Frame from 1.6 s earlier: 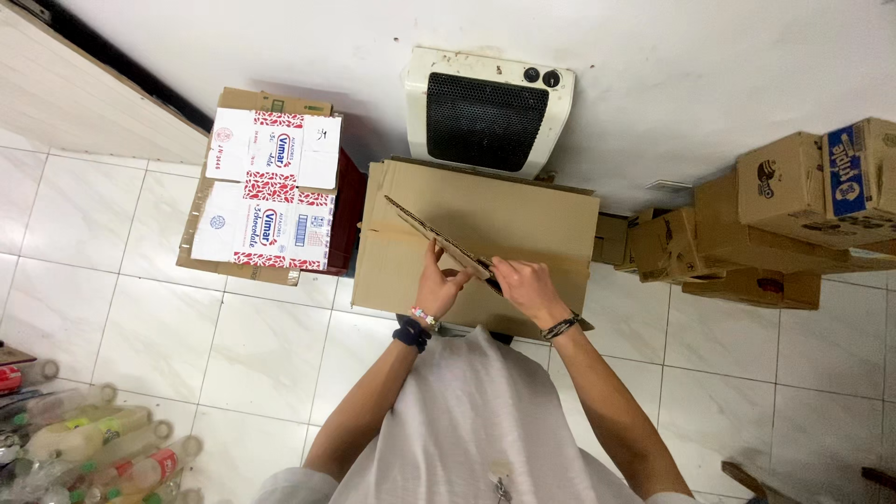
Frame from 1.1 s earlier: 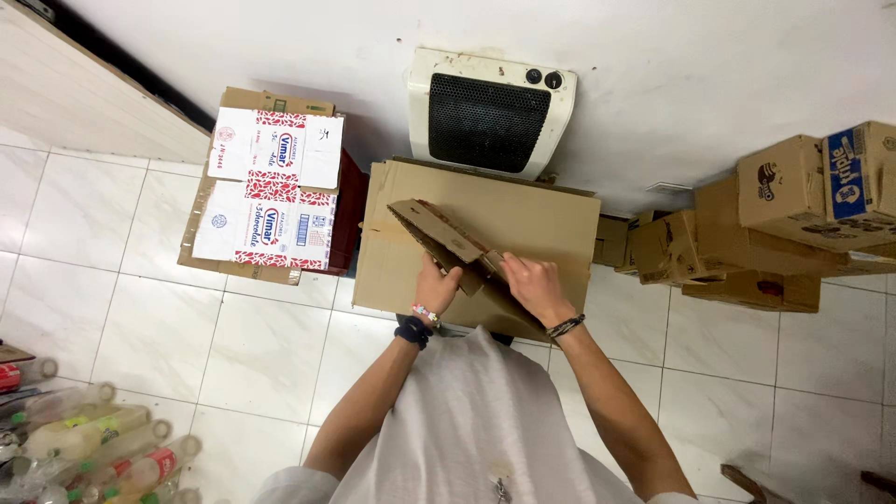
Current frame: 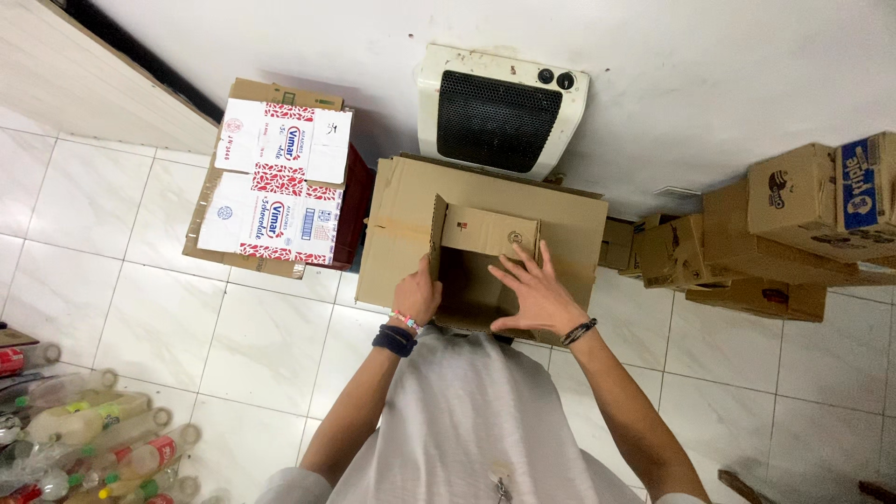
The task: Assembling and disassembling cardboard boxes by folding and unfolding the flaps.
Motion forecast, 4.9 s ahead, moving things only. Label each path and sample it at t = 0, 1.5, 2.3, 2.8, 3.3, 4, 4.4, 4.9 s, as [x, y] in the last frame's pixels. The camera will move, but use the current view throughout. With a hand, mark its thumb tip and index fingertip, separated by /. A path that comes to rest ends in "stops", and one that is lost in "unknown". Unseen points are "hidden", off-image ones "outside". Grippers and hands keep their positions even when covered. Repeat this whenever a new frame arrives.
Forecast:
small brown cardboard box with red Triple logo: [487, 263] [496, 272] [485, 275] [476, 260] [472, 270] [486, 251] [495, 289] [482, 284]
left hand: [436, 283]/[428, 259] [506, 245]/[494, 215] [495, 248]/[490, 227] [456, 239]/[432, 215] [444, 280]/[421, 301] [453, 272]/[426, 235] [475, 317]/[454, 323] [500, 280]/[496, 229]
right hand: [482, 330]/[488, 270] [538, 238]/[544, 218] [510, 274]/[530, 252] [522, 273]/[538, 269] [511, 260]/[523, 234] [501, 242]/[550, 232] [488, 259]/[518, 232] [504, 262]/[525, 238]

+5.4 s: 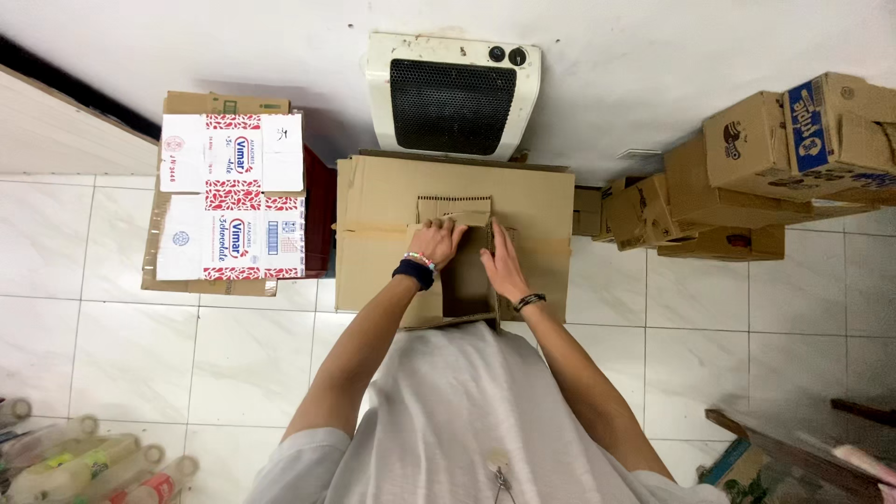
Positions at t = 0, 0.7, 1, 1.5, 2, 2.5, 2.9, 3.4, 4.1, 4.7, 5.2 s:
small brown cardboard box with red Triple logo: [459, 267] [464, 261] [461, 256] [456, 259] [455, 259] [453, 257] [464, 223] [450, 240] [449, 256] [424, 265] [431, 258]
left hand: [466, 227]/[453, 221] [472, 222]/[462, 218] [468, 222]/[460, 215] [467, 226]/[460, 215] [424, 244]/[440, 214] [425, 225]/[416, 237] [388, 211]/[407, 208] [410, 248]/[421, 247] [422, 291]/[409, 272] [442, 272]/[403, 232] [450, 259]/[410, 222]
right hand: [483, 246]/[491, 217] [464, 257]/[480, 239] [458, 297]/[481, 242] [466, 283]/[465, 251] [470, 276]/[470, 251] [502, 223]/[498, 245] [549, 217]/[516, 225] [484, 262]/[486, 258] [468, 308]/[468, 276] [445, 259]/[451, 247] [458, 217]/[473, 185]

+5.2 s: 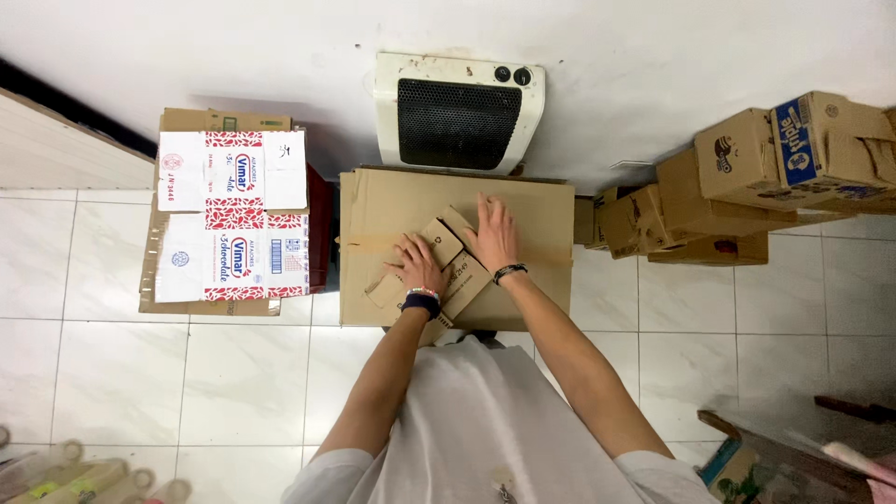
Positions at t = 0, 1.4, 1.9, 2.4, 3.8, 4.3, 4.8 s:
small brown cardboard box with red Triple logo: [437, 269] [420, 251] [429, 276] [450, 293] [446, 294] [439, 257] [454, 249]
left hand: [454, 269]/[414, 233] [411, 244]/[369, 223] [437, 336]/[439, 331] [460, 277]/[462, 255] [418, 267]/[393, 269] [391, 245]/[382, 241] [410, 230]/[402, 222]
right hand: [464, 228]/[479, 196] [444, 314]/[471, 278] [441, 280]/[480, 245] [460, 298]/[477, 250] [487, 304]/[503, 286] [485, 249]/[496, 246] [513, 252]/[513, 236]

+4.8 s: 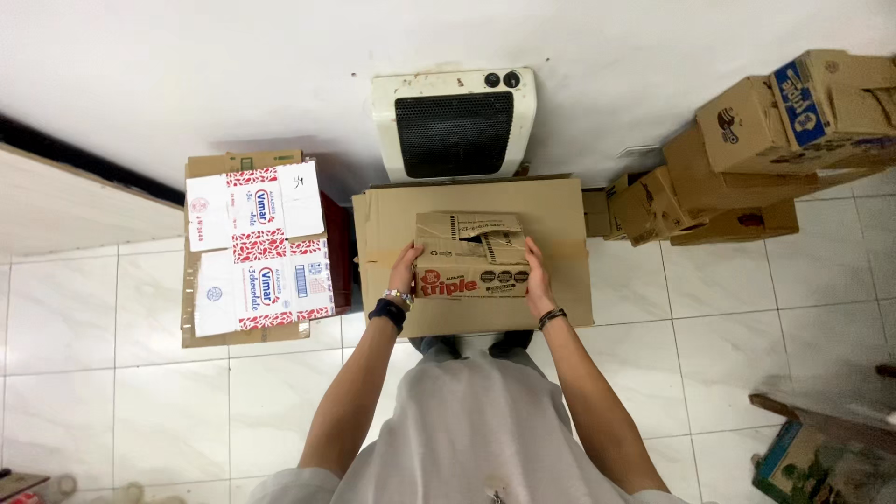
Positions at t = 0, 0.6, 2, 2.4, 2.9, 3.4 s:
small brown cardboard box with red Triple logo: [470, 256] [608, 263] outside outside outside outside
left hand: [427, 243]/[418, 237] [558, 256]/[545, 237] [865, 92]/[835, 79] [849, 86]/[822, 74] [860, 81]/[821, 80] [820, 153]/[785, 152]
right hand: [527, 252]/[526, 237] [687, 274]/[673, 254] outside outside outside outside

